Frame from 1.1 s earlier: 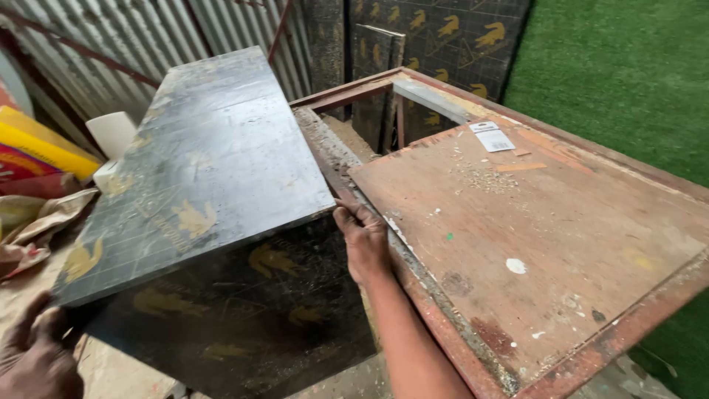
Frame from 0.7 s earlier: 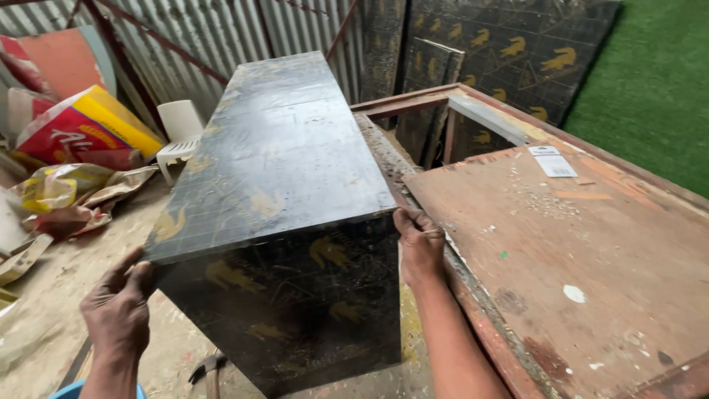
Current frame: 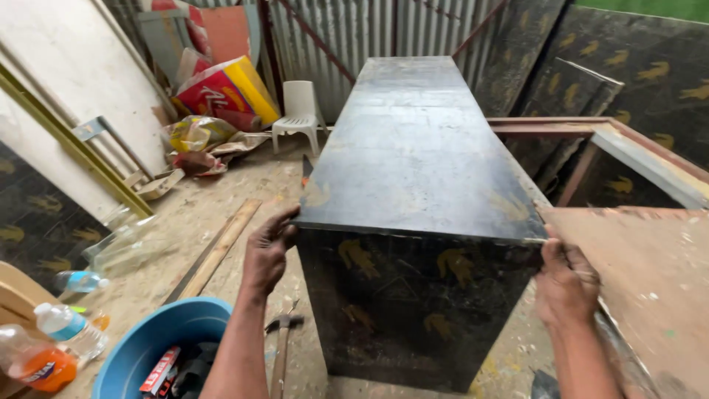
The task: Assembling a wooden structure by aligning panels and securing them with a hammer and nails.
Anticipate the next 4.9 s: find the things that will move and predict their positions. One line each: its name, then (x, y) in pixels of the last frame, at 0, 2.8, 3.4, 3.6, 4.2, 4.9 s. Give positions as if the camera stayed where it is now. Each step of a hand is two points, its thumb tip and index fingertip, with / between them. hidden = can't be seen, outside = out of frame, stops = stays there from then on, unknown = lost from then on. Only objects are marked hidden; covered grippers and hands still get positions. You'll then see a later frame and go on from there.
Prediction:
long black plywood panel with yellow logos: (412, 131) (438, 142) (408, 134) (403, 137) (412, 130) (403, 140)
left hand: (296, 229)/(297, 208) (280, 226)/(282, 224) (289, 229)/(283, 214) (292, 229)/(289, 212) stops
right hand: (549, 241)/(550, 229) (549, 247)/(542, 245) (546, 243)/(547, 233) (547, 241)/(546, 231) (544, 244)/(542, 233) (556, 246)/(556, 236)

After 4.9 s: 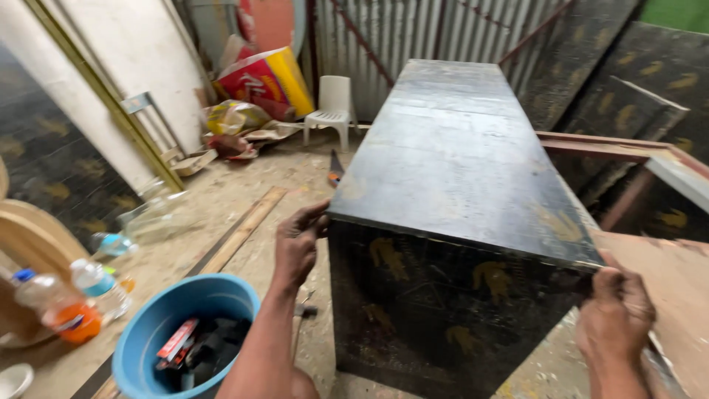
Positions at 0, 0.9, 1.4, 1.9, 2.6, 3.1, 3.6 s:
long black plywood panel with yellow logos: (454, 139) (449, 155) (459, 157) (454, 161) (499, 142) (547, 191) (490, 200)
left hand: (328, 218)/(329, 202) (325, 215)/(327, 203) (321, 221)/(330, 205) (352, 215)/(339, 198) (557, 256)/(553, 237) (549, 253)/(546, 239) (533, 265)/(544, 240)

